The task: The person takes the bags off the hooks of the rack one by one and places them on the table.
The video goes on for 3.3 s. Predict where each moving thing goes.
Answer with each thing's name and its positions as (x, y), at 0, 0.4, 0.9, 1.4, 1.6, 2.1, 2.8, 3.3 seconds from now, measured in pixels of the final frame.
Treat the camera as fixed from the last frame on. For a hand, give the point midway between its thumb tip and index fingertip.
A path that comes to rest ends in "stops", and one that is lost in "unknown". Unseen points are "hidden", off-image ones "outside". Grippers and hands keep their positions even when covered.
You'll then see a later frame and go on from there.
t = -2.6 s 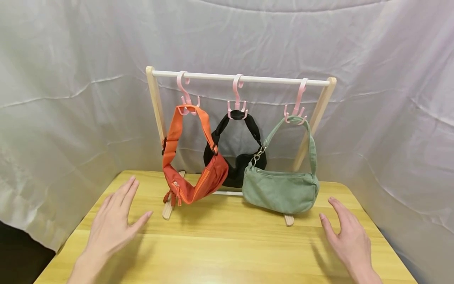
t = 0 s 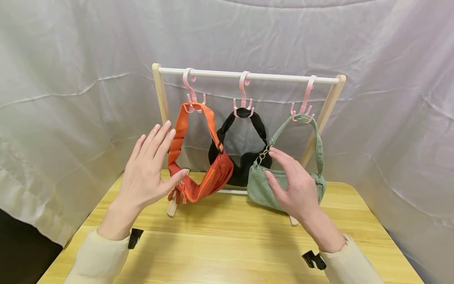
left hand: (181, 150) (185, 142) (186, 130) (192, 117) (192, 110) (194, 92) (195, 82) (194, 79)
right hand: (269, 162) (259, 155) (247, 150) (232, 145) (226, 142) (219, 131) (213, 123) (211, 120)

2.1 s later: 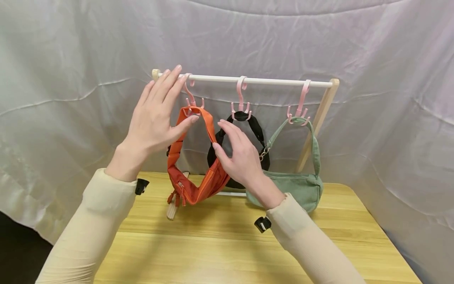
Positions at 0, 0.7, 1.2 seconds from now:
left hand: (193, 96) (193, 87) (192, 84)
right hand: (218, 134) (211, 126) (209, 123)

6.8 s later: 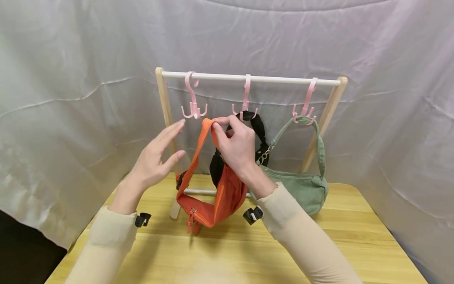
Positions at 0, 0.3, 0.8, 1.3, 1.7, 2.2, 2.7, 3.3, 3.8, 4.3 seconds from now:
orange waist bag: (220, 199) (218, 202) (217, 204) (213, 205) (208, 205) (204, 205) (197, 204) (193, 207) (196, 210) (207, 211)
left hand: (185, 138) (192, 157) (195, 171) (187, 170) (186, 159) (194, 149) (191, 143) (180, 141) (172, 148) (170, 156)
right hand: (215, 122) (214, 125) (217, 125) (229, 132) (239, 144) (237, 164) (224, 186) (224, 195) (230, 195) (240, 190)

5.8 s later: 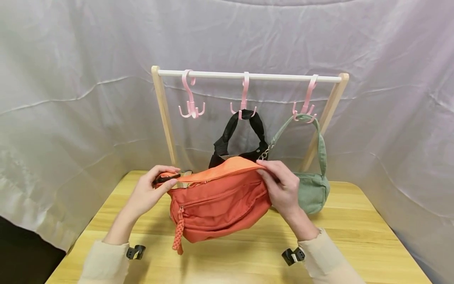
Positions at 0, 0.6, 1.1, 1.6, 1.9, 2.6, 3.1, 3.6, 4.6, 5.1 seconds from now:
orange waist bag: (219, 204) (221, 205) (222, 203) (222, 202) (221, 202) (211, 208) (198, 214) (183, 225) (152, 226) (144, 224)
left hand: (178, 175) (180, 179) (181, 184) (179, 183) (177, 183) (169, 186) (156, 188) (143, 193) (116, 195) (112, 196)
right hand: (259, 166) (263, 165) (266, 165) (266, 169) (264, 175) (254, 186) (241, 195) (224, 206) (193, 209) (186, 213)

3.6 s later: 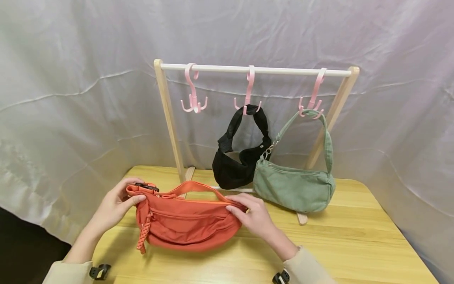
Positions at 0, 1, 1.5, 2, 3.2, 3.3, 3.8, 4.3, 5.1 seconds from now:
orange waist bag: (185, 222) (155, 222) (147, 220) (146, 222) (145, 224) (145, 224) (147, 223) stops
left hand: (145, 189) (119, 190) (115, 192) (115, 197) (114, 198) (114, 197) (122, 190) (145, 179) (166, 170)
right hand: (227, 203) (195, 205) (188, 209) (190, 207) (191, 206) (191, 205) (193, 199) (203, 191) (242, 174)

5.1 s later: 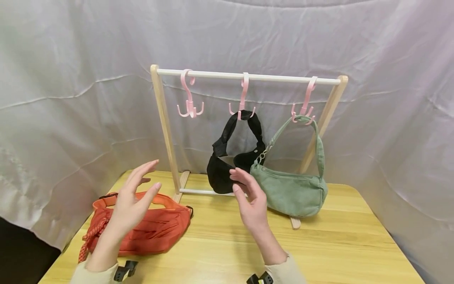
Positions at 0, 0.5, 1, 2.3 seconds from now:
left hand: (160, 173) (174, 160) (191, 144) (233, 91)
right hand: (236, 178) (261, 167) (272, 153) (271, 120)

